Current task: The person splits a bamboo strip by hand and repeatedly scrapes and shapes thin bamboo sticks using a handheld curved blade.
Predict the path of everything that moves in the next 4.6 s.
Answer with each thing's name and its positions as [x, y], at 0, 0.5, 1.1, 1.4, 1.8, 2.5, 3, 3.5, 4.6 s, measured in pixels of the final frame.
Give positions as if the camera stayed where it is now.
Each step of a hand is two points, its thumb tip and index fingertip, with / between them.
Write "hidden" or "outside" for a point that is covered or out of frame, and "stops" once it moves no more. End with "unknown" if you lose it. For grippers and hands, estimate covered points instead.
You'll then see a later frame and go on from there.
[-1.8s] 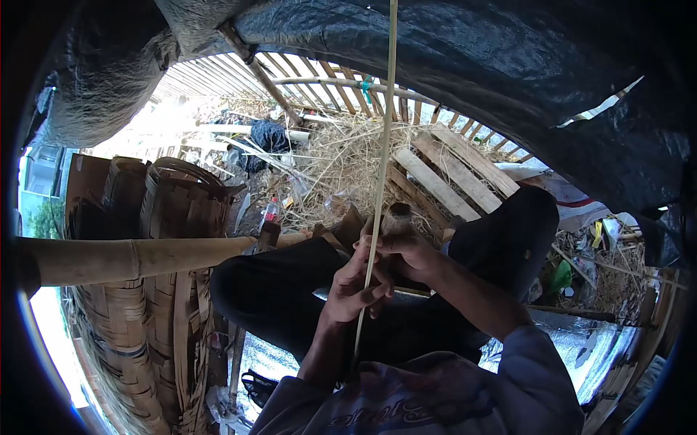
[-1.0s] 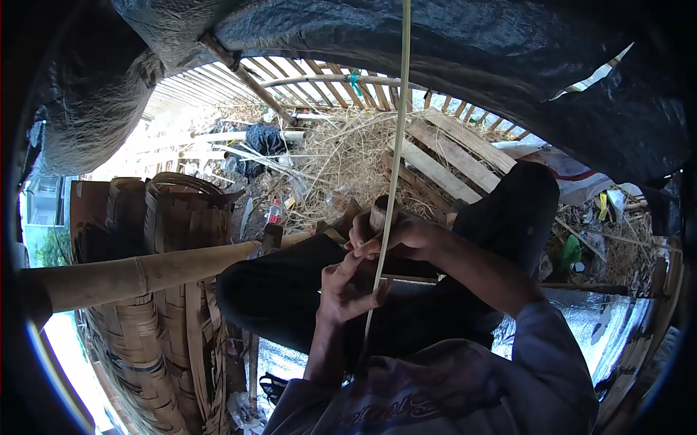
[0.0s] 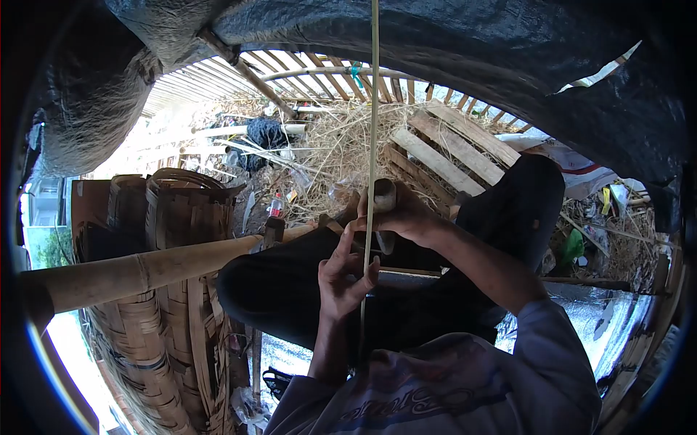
thin bamboo strip: [371, 185] [333, 189] [320, 208] [331, 205] [347, 200] [351, 204] [352, 204] [351, 202] [358, 202]
curved knife with wooden handle: [383, 209] [402, 190] [419, 184] [420, 183] [417, 163] [419, 158] [425, 158] [426, 157] [423, 178]
left hand: [375, 268]/[340, 222] [346, 243]/[339, 233] [330, 240]/[330, 232] [338, 236]/[340, 229] [352, 236]/[351, 224] [354, 243]/[352, 230] stops
right hand: [358, 230]/[359, 216] [377, 188]/[374, 184] [451, 158]/[449, 158] [539, 159]/[519, 161] [492, 95]/[485, 105] [483, 85]/[480, 98] [490, 87]/[487, 101] [492, 89]/[488, 102] [480, 97]/[477, 112]

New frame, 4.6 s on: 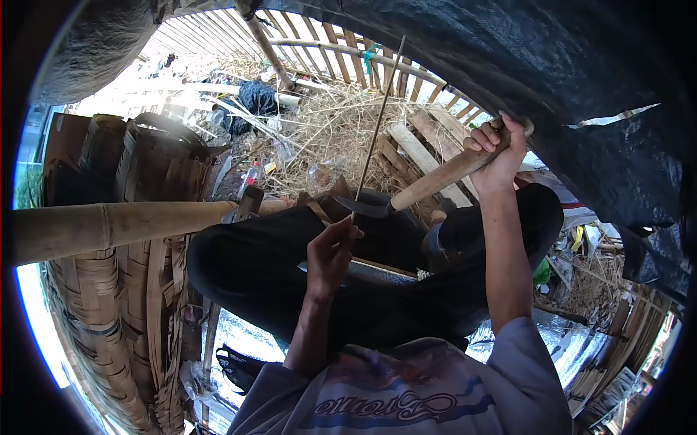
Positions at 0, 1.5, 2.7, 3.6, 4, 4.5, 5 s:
thin bamboo strip: [360, 187] hidden [362, 199] [372, 194] [379, 191] [363, 199] [349, 198]
curved knife with wooden handle: [438, 178] [375, 230] [414, 186] [397, 186] [399, 194] [466, 189] [479, 187]
right hand: [515, 116]/[507, 129] [384, 311]/[392, 297] [397, 253]/[406, 239] [366, 188]/[375, 192] [370, 203]/[372, 197] [477, 156]/[483, 157] [603, 214]/[584, 194]

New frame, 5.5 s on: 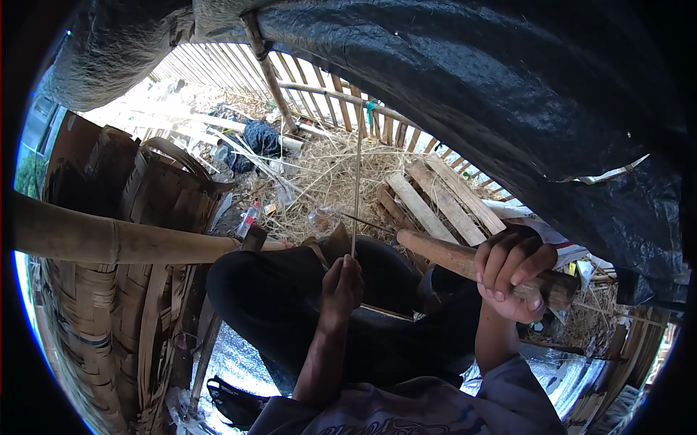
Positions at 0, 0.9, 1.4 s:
thin bamboo strip: [354, 239] [342, 240] [335, 236]
curved knife with wooden handle: [452, 257] [388, 330] [377, 333]
left hand: [345, 254]/[357, 269] [335, 254]/[341, 264] [330, 251]/[337, 260]
right hand: [538, 300]/[520, 273] [395, 431]/[400, 416] [375, 416]/[382, 405]

